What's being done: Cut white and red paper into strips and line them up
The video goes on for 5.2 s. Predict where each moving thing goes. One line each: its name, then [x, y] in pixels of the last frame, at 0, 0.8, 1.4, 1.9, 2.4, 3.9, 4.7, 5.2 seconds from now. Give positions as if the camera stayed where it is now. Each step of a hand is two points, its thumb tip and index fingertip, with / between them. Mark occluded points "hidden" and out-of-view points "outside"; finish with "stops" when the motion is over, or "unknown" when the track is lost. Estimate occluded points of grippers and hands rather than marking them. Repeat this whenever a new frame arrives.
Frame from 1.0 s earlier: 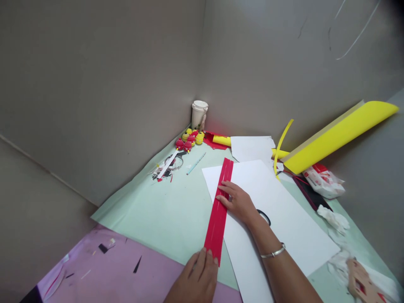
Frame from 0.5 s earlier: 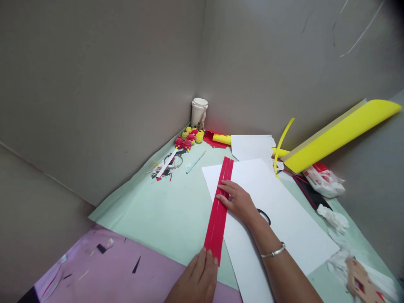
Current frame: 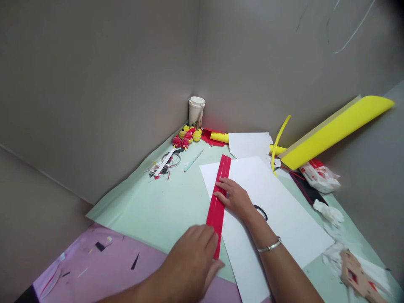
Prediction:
left hand: [220, 260]/[218, 247] [225, 225]/[225, 215] [226, 225]/[226, 213] [226, 225]/[226, 212] [226, 225]/[227, 212] [223, 218]/[226, 206] [228, 224]/[224, 203] [228, 224]/[225, 203]
right hand: [217, 192]/[216, 184] [218, 192]/[216, 183] [225, 188]/[219, 181] stops

